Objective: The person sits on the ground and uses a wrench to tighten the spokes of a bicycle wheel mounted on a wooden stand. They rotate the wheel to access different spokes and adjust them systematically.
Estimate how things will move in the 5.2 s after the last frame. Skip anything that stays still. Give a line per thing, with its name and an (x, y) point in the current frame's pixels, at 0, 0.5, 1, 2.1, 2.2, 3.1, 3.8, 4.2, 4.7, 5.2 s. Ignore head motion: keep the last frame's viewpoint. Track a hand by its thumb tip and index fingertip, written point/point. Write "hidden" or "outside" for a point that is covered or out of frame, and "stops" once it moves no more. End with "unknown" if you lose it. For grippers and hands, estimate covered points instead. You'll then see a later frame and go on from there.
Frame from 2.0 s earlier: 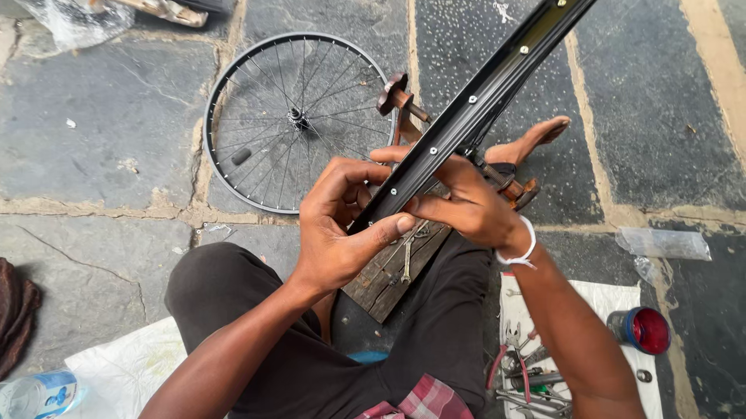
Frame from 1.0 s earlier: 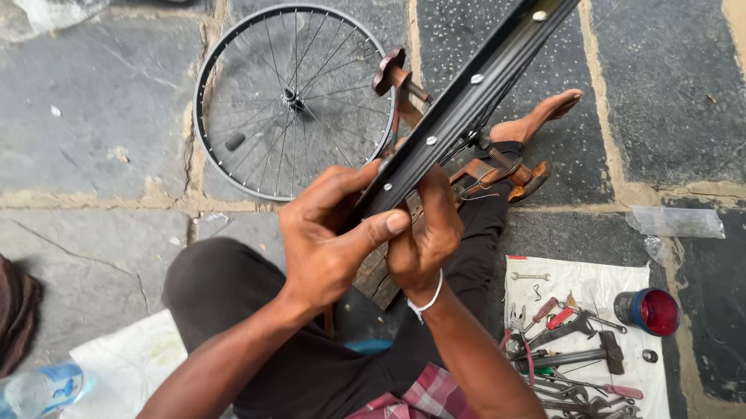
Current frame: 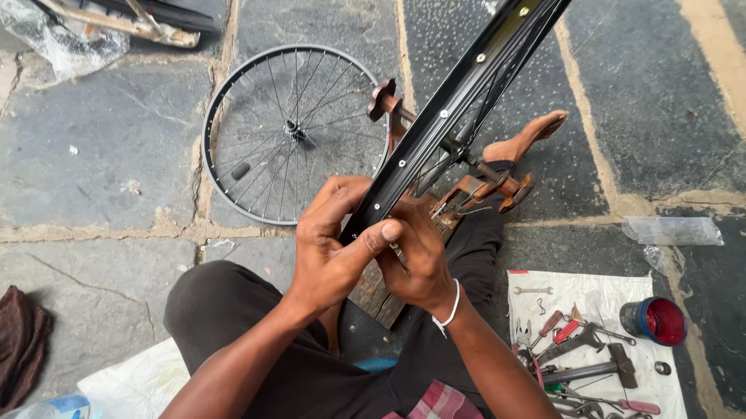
black spoked bicycle wheel: (450, 130) (444, 131) (455, 129) (448, 133) (451, 130) (451, 134) (442, 143) (451, 140) (453, 126) (448, 119)
small round metal spoke wrench: (414, 222) (422, 207) hidden hidden hidden hidden hidden (424, 207) (418, 187) hidden
left hand: (395, 231)/(383, 192) (382, 229)/(361, 171) (390, 233)/(369, 180) (384, 235)/(354, 171) (387, 234)/(357, 173) (397, 245)/(380, 195) (398, 224)/(370, 161) (367, 245)/(315, 135) (389, 226)/(367, 173) (396, 234)/(377, 182)
right hand: (375, 234)/(375, 214) (412, 224)/(435, 199) (391, 218)/(372, 170) (378, 194)/(380, 187) (394, 186)/(394, 173) (405, 218)/(369, 195) (398, 191)/(398, 180) (421, 222)/(443, 199) (400, 187)/(402, 165) (389, 202)/(381, 162)

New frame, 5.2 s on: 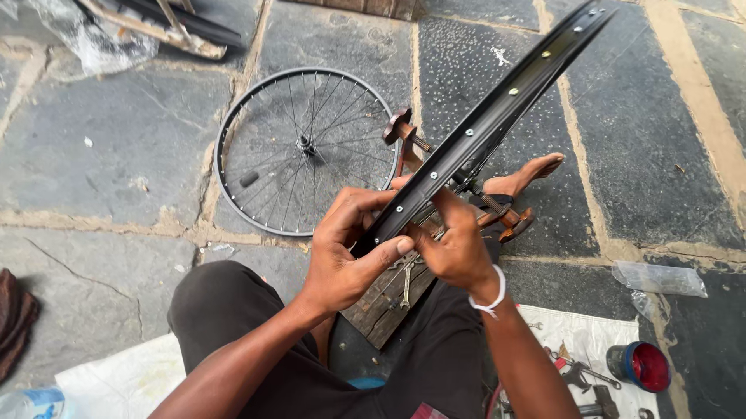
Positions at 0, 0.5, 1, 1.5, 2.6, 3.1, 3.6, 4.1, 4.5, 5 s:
black spoked bicycle wheel: (466, 151) (469, 162) (468, 156) (461, 155) (465, 160) (462, 172) (472, 167) (459, 178) (462, 176) (475, 165)
small round metal spoke wrench: hidden hidden hidden hidden hidden hidden hidden (533, 181) (516, 179) (550, 199)
left hand: (410, 247)/(397, 199) (414, 250)/(399, 197) (408, 248)/(393, 202) (407, 247)/(388, 207) (405, 249)/(396, 208) (413, 261)/(395, 202) (419, 245)/(414, 191) (390, 243)/(390, 202) (385, 256)/(384, 218) (461, 121)/(441, 133)
right hand: (404, 219)/(402, 183) (398, 225)/(429, 202) (422, 231)/(402, 183) (394, 217)/(412, 192) (396, 235)/(380, 194) (391, 209)/(405, 186) (413, 236)/(433, 205) (526, 189)/(534, 184) (514, 181)/(514, 185) (534, 208)/(548, 199)

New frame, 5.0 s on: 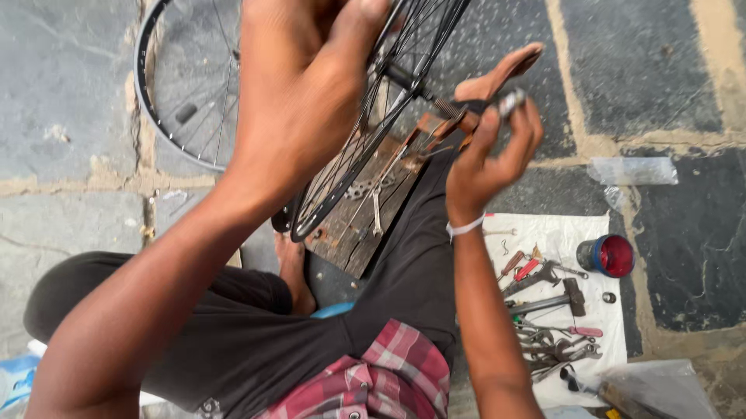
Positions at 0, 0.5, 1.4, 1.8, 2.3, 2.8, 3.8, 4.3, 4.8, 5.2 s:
black spoked bicycle wheel: (397, 77) (381, 82) (363, 99) (370, 98) (372, 95) (368, 89) (379, 82) (368, 97) (362, 104) (362, 104)
small round metal spoke wrench: (509, 104) (395, 218) (346, 200) (342, 201) (348, 203) (345, 201) (350, 199) hidden hidden hidden
left hand: (365, 13)/(347, 36) (214, 205)/(220, 203) (267, 239)/(271, 239) (245, 210)/(250, 210) (229, 208)/(230, 209) (279, 253)/(280, 240) (303, 242)/(288, 232) (331, 144)/(282, 83) (301, 255)/(284, 237) (294, 239)/(278, 233)
right hand: (491, 118)/(507, 103) (392, 217)/(390, 227) (348, 193)/(374, 217) (343, 196)/(371, 218) (349, 198)/(372, 220) (347, 194)/(367, 216) (351, 193)/(371, 218) stops

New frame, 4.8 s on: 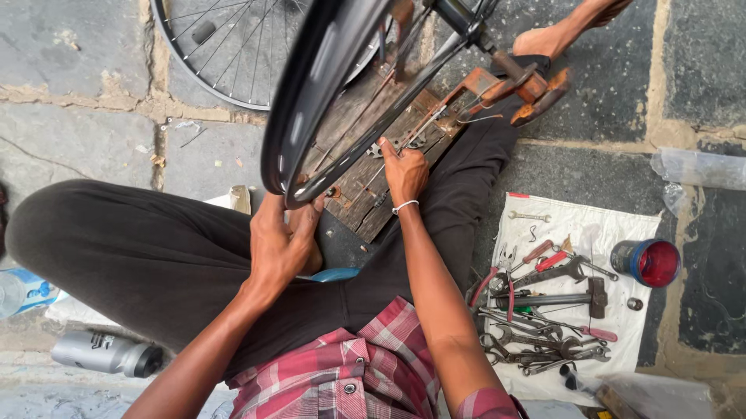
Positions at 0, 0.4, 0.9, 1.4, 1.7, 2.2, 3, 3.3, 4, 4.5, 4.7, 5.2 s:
black spoked bicycle wheel: (420, 35) (421, 35) (425, 34) (422, 28) (426, 26) outside (384, 18) (360, 5) (385, 1) (376, 5) (391, 2) outside
small round metal spoke wrench: hidden hidden hidden hidden hidden (385, 155) (331, 127) (270, 96) hidden hidden hidden (297, 75)
left hand: (315, 204)/(300, 179) (311, 186)/(294, 175) (350, 135)/(289, 71) (317, 199)/(300, 171) (321, 193)/(310, 176) (290, 203)/(267, 159) (308, 186)/(275, 124) (307, 193)/(266, 92) (308, 184)/(274, 121) (304, 197)/(275, 126) (302, 208)/(267, 120) (302, 194)/(267, 90)
right hand: (380, 141)/(402, 173) (381, 141)/(402, 172) (384, 140)/(402, 171) (382, 139)/(400, 171) (382, 140)/(400, 171) (380, 165)/(386, 163) (332, 152)/(303, 100) (261, 129)/(312, 87) (314, 153)/(290, 82) (287, 176)/(251, 90) (336, 158)/(278, 71) (279, 120)/(308, 76)

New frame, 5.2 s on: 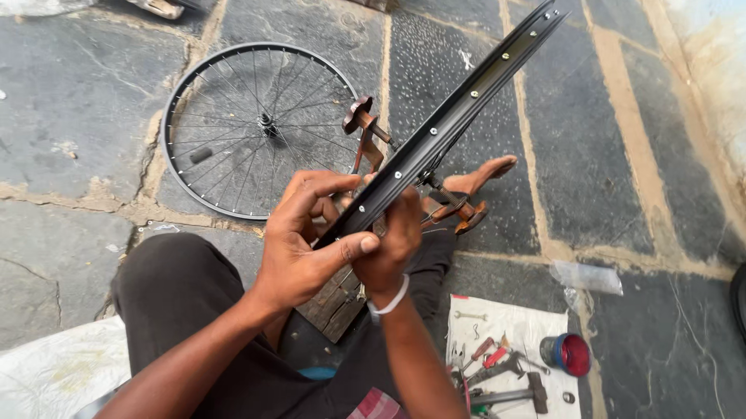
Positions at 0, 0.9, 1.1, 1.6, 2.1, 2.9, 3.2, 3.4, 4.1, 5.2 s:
black spoked bicycle wheel: (425, 151) (418, 164) (420, 160) (420, 157) (427, 156) (422, 165) (419, 166) (419, 166) (430, 165) (398, 167)
small round metal spoke wrench: (368, 179) hidden hidden hidden hidden hidden hidden hidden (375, 200) (389, 281)
left hand: (372, 240)/(356, 185) (372, 248)/(357, 203) (373, 249)/(357, 206) (369, 249)/(355, 204) (382, 245)/(365, 185) (377, 247)/(360, 197) (380, 249)/(362, 202) (378, 250)/(364, 204) (386, 250)/(364, 199) (255, 212)/(259, 212)
right hand: (353, 201)/(373, 180) (365, 219)/(367, 179) (365, 235)/(347, 195) (377, 224)/(344, 167) (363, 200)/(381, 187) (368, 223)/(371, 183) (369, 226)/(365, 189) (366, 224)/(358, 173) (368, 206)/(389, 190) (386, 281)/(388, 284)

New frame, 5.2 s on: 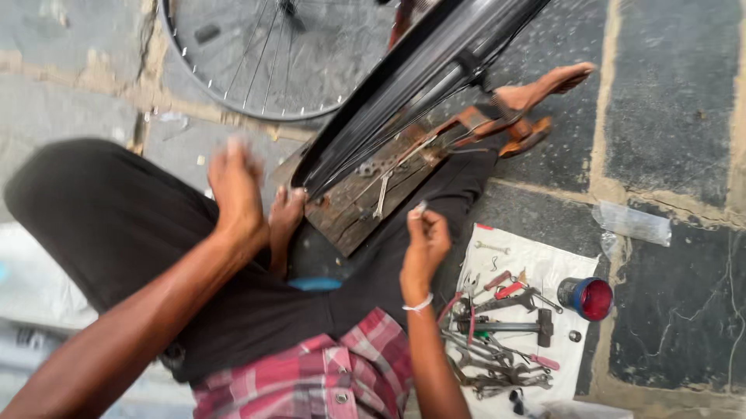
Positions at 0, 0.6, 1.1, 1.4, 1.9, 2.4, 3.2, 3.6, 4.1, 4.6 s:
black spoked bicycle wheel: (452, 70) (460, 63) (470, 73) (459, 63) (465, 65) (449, 57) (463, 58) (463, 65) (459, 60) (463, 65)
small round metal spoke wrench: (420, 208) (393, 217) (380, 209) (336, 210) (331, 211) (273, 255) (263, 232) (322, 216) (327, 211) (328, 214)
left hand: (260, 116)/(268, 116) (336, 148)/(330, 148) (355, 149)/(328, 163) (356, 148)/(330, 161) (359, 150)/(333, 162) (358, 150)/(329, 164) (358, 149)/(333, 161) (359, 151)/(329, 164) (355, 150)/(331, 164) (353, 149)/(333, 162)
right hand: (416, 209)/(417, 211) (388, 220)/(391, 221) (376, 213)/(378, 210) (330, 213)/(335, 215) (313, 199)/(336, 212) (268, 264)/(265, 249) (263, 234)/(268, 230) (301, 207)/(324, 218) (304, 198)/(329, 210) (320, 196)/(329, 197)

